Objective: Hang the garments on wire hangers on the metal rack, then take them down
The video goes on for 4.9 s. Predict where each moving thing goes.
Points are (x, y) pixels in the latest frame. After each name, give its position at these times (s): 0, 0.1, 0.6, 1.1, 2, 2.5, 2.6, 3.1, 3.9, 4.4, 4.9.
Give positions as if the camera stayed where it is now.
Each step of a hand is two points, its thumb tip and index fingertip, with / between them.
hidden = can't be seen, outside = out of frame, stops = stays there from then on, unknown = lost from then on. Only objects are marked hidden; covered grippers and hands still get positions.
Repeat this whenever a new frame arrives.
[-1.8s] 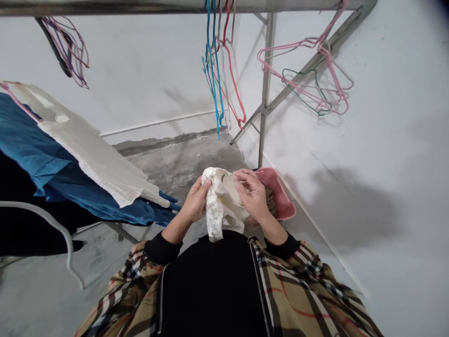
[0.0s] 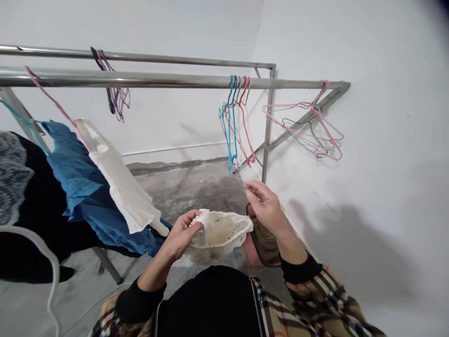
white lace top: (217, 234) (213, 234) (196, 244) (208, 243) (204, 246) (208, 245) (204, 240) (193, 225) (205, 231) (207, 225) (223, 232)
blue wire hanger: (227, 131) (227, 131) (227, 131) (227, 127) (226, 126) (230, 113) (234, 126) (243, 233) (234, 232) (233, 230) (238, 225)
left hand: (206, 225)/(205, 221) (205, 225)/(204, 222) (199, 229)/(197, 225) (203, 230)/(200, 227) (203, 230)/(200, 227) (199, 221)/(201, 220) (195, 215)/(197, 215) (194, 203)/(195, 204) (195, 209)/(196, 207) (218, 227)/(220, 224) (214, 221)/(217, 211)
right hand: (247, 194)/(242, 185) (246, 178)/(241, 166) (237, 134)/(248, 115) (244, 129)/(250, 116) (241, 136)/(244, 124) (239, 141)/(235, 142) (247, 163)/(242, 163) (266, 234)/(258, 232) (254, 230)/(247, 228) (237, 225)/(231, 224) (248, 221)/(242, 222)

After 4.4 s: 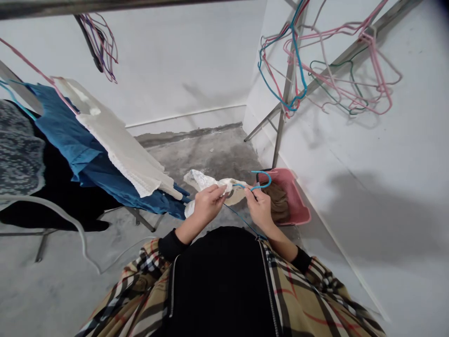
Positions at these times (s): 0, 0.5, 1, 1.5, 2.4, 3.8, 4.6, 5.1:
white lace top: (214, 190) (228, 197) (213, 193) (212, 198) (217, 198) (238, 198) (237, 197) (230, 179)
blue wire hanger: (240, 195) (245, 190) (251, 170) (251, 176) (219, 173) (238, 171) (237, 167) (206, 125)
left hand: (225, 193)/(227, 189) (220, 186)/(223, 177) (206, 175)/(210, 171) (205, 179)/(211, 174) (187, 185)/(190, 180) (196, 176)/(197, 169) (191, 168)/(194, 167) (188, 168)/(179, 154)
right hand: (245, 190)/(239, 190) (257, 187)/(250, 187) (266, 196)/(265, 199) unknown

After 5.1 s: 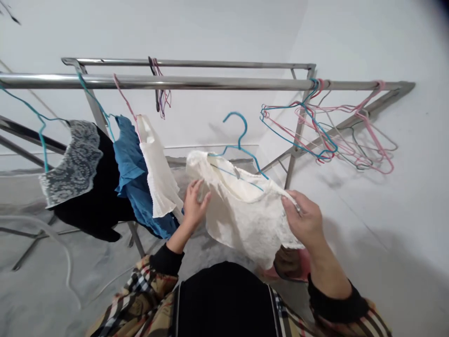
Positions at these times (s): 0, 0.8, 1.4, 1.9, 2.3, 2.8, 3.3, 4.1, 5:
white lace top: (242, 211) (194, 140) (191, 171) stops
blue wire hanger: (235, 161) (211, 119) hidden hidden hidden hidden hidden (210, 118) (210, 118)
khaki shirt: (288, 262) (288, 262) (288, 262) (311, 230) (308, 229) (327, 222) (366, 207) (391, 231) (280, 243)
left hand: (209, 193)/(204, 180) (221, 214)/(219, 211) (260, 237)/(259, 233) (286, 255)/(283, 254) (273, 256)/(268, 256) unknown
right hand: (283, 199)/(279, 194) (218, 157)/(211, 150) (277, 254)/(277, 249) (289, 251)/(284, 248) (279, 241)/(279, 241) unknown

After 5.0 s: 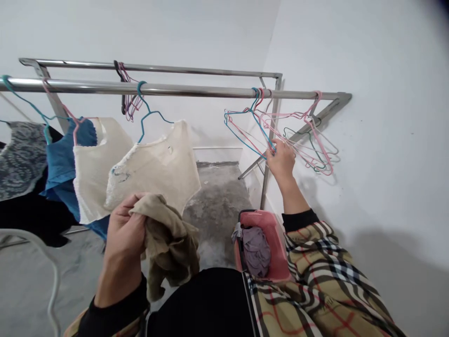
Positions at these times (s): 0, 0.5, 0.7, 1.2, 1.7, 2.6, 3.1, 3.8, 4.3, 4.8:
blue wire hanger with orange tip: (250, 129) (239, 126) (235, 155) (235, 211) (206, 213) (218, 197) (199, 203) (186, 210) (187, 204) (201, 214)
khaki shirt: (168, 243) (183, 244) (186, 235) (178, 223) (183, 229) (191, 235) (193, 231) (200, 231) (197, 225) (199, 233)
left hand: (158, 199)/(153, 201) (174, 200)/(172, 198) (169, 194)/(169, 194) (167, 186)/(166, 188) (192, 202)/(192, 201) (190, 209)/(185, 200) (180, 214)/(174, 206) (169, 216)/(164, 213) (171, 214)/(165, 211) (182, 223)/(181, 222)
right hand: (270, 148)/(271, 142) (271, 140)/(265, 143) (274, 175)/(266, 176) (287, 229)/(278, 227) (234, 223)/(227, 224) (209, 224)/(209, 222) (225, 215)/(222, 214) (248, 219)/(248, 225) (231, 212)/(236, 207) (225, 206)/(222, 208)

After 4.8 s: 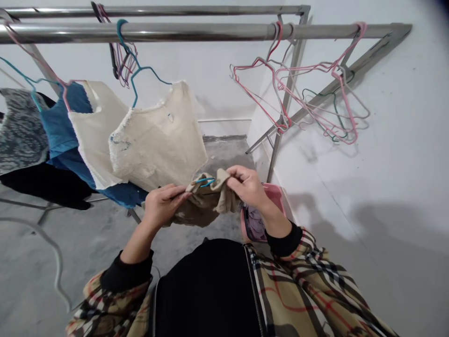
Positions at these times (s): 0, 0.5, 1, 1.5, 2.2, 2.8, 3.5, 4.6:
blue wire hanger with orange tip: (205, 183) (194, 181) (208, 185) (202, 183) (211, 187) (232, 175) (224, 175) (222, 94)
khaki shirt: (202, 200) (211, 201) (213, 204) (209, 197) (212, 200) (217, 192) (225, 191) (228, 167)
left hand: (186, 192)/(185, 191) (176, 183)/(176, 183) (193, 188)/(195, 188) (184, 186)/(185, 186) (199, 191)/(200, 190) (160, 178)/(162, 176) (191, 183)/(192, 167) (189, 183)/(186, 171)
right hand: (228, 175)/(226, 177) (244, 181)/(238, 182) (235, 185)/(230, 187) (246, 180)/(243, 182) (233, 181)/(230, 184) (254, 168)/(252, 170) (243, 171)/(241, 174) (262, 135)/(258, 141)

